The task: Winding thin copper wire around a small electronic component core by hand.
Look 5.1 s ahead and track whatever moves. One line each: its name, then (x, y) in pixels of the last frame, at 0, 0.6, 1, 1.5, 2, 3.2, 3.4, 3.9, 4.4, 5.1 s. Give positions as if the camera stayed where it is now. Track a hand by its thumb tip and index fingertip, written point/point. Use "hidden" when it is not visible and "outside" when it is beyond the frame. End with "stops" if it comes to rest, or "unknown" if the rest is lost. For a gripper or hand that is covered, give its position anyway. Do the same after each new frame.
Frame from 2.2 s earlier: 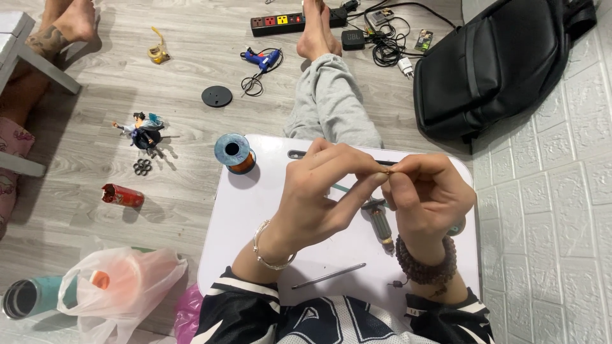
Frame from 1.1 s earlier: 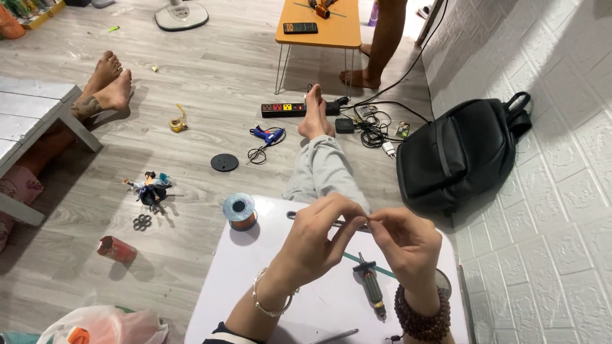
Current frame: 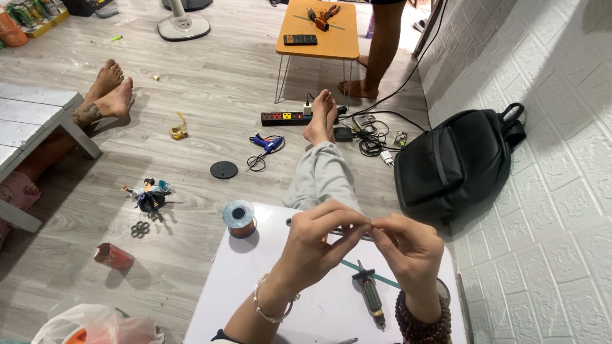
small copper wire coil: (370, 225) (375, 225) (370, 225) hidden hidden (381, 230) stops
left hand: (365, 234)/(368, 226) (372, 235)/(375, 226) (368, 237)/(369, 227) (350, 216)/(348, 216) (341, 214)/(338, 211) (373, 230)/(377, 225) (372, 234)/(378, 229) (374, 230)/(377, 226) (377, 231)/(379, 228) (376, 240)/(377, 236)
right hand: (369, 234)/(371, 224) (377, 232)/(379, 223) (366, 235)/(365, 223) (387, 202)/(392, 194) (374, 161)/(389, 169) (389, 233)/(383, 227) (387, 233)/(383, 227) (385, 232)/(384, 230) (385, 234)/(384, 233) (377, 243)/(378, 236)

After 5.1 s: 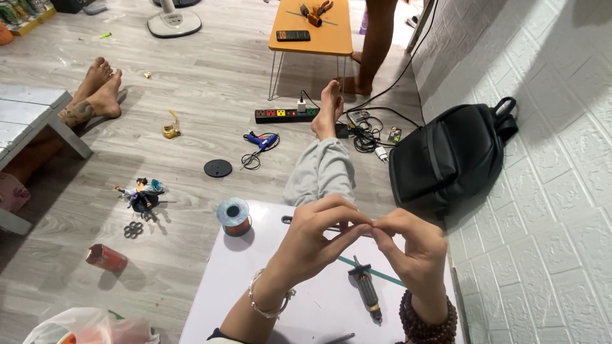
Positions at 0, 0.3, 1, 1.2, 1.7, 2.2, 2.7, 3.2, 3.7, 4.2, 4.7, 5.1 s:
small copper wire coil: (372, 226) (373, 226) (374, 225) (375, 223) (377, 221) (380, 223) (378, 232) (373, 227) (374, 225) (378, 223) (399, 223) (386, 228)
left hand: (368, 233)/(368, 229) (368, 237)/(372, 229) (367, 231)/(371, 224) (369, 232)/(373, 225) (374, 231)/(374, 226) (378, 232)/(379, 224) (373, 235)/(377, 230) (366, 229)/(373, 224) (369, 225)/(371, 222) (372, 225)/(375, 221) (389, 243)/(389, 223) (373, 231)/(375, 227)
right hand: (369, 236)/(370, 229) (373, 236)/(373, 228) (373, 237)/(382, 226) (373, 238)/(378, 224) (371, 233)/(372, 222) (377, 234)/(377, 224) (375, 234)/(373, 236) (376, 230)/(374, 228) (376, 232)/(371, 227) (379, 231)/(376, 227) (399, 222)/(402, 224) (385, 229)/(388, 231)

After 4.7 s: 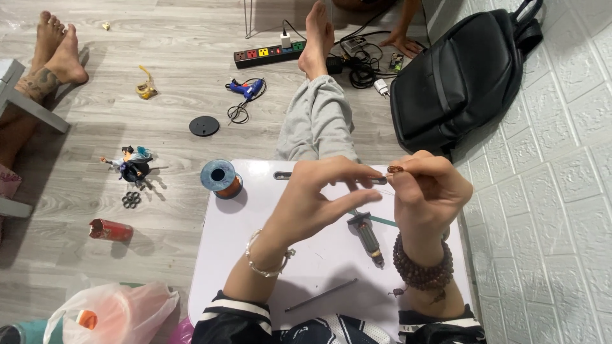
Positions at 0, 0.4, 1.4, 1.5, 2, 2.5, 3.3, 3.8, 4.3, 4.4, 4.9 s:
small copper wire coil: (395, 169) (379, 179) (362, 175) (360, 174) (347, 188) (349, 192) (351, 185) (352, 181) (360, 179) (361, 179) (366, 177)
left hand: (382, 196)/(382, 173) (363, 184)/(365, 180) (353, 175)/(356, 172) (350, 174)/(355, 172) (337, 189)/(346, 188) (341, 197)/(347, 196) (339, 189)/(348, 191) (343, 184)/(350, 182) (354, 182)/(357, 175) (354, 183)/(358, 176) (353, 178)/(358, 174)
right hand: (395, 169)/(398, 170) (378, 179)/(383, 180) (365, 176)/(365, 177) (363, 176)/(361, 176) (352, 190)/(347, 192) (353, 192)/(347, 189) (358, 182)/(356, 183) (356, 185)/(353, 183) (365, 182)/(362, 183) (366, 182)/(363, 184) (377, 177)/(373, 181)

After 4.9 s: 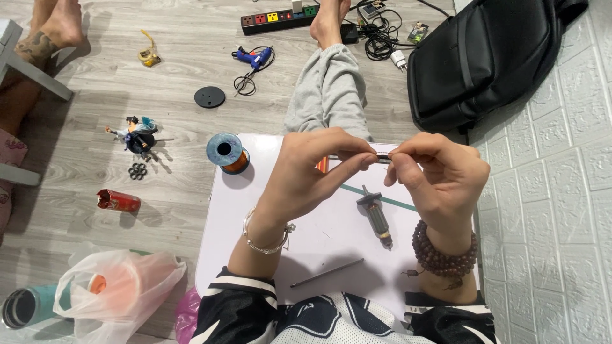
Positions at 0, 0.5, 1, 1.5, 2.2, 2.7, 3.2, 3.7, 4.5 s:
left hand: (370, 156)/(376, 152) (372, 160)/(368, 158) (373, 163)/(369, 161) (378, 169)/(380, 157) (369, 162)/(372, 161) stops
right hand: (396, 156)/(391, 160) (400, 155)/(396, 160) (378, 164)/(376, 160) (388, 161)/(388, 161) (382, 164)/(383, 164) (389, 160)/(388, 162) (385, 163)/(385, 164) (386, 165)/(387, 168) (385, 166)/(386, 170)

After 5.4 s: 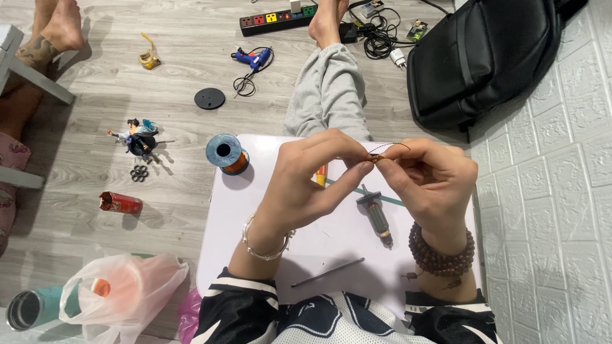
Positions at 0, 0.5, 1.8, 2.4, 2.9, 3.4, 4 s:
right hand: (379, 160)/(380, 162) (379, 160)/(380, 159) (385, 158)/(393, 151) (380, 162)/(382, 152) (378, 166)/(384, 156) (384, 160)/(392, 152) (380, 169)/(384, 160)

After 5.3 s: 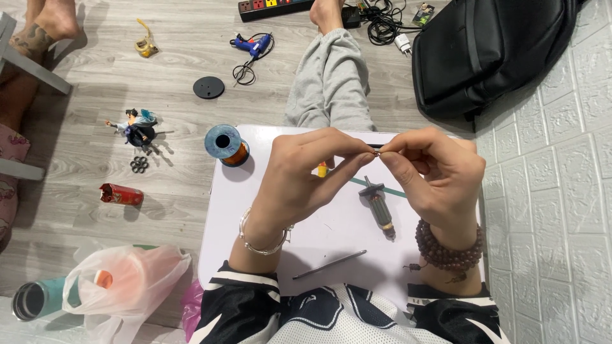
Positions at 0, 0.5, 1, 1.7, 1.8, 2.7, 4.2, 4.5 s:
small copper wire coil: (377, 153) (380, 154) (380, 158) (380, 151) (380, 151) (395, 152) (386, 151) (387, 151)
left hand: (368, 161)/(368, 157) (372, 164)/(373, 157) (373, 170)/(373, 166) (374, 165)/(375, 155) (375, 165)/(376, 156) (386, 162)/(388, 151) (378, 162)/(383, 153) (382, 161)/(383, 155)
right hand: (382, 156)/(387, 150) (382, 159)/(386, 152) (389, 161)/(391, 155) (383, 159)/(387, 150) (384, 161)/(387, 151) (395, 157)/(402, 154) (390, 159)/(396, 146) (391, 160)/(397, 146)

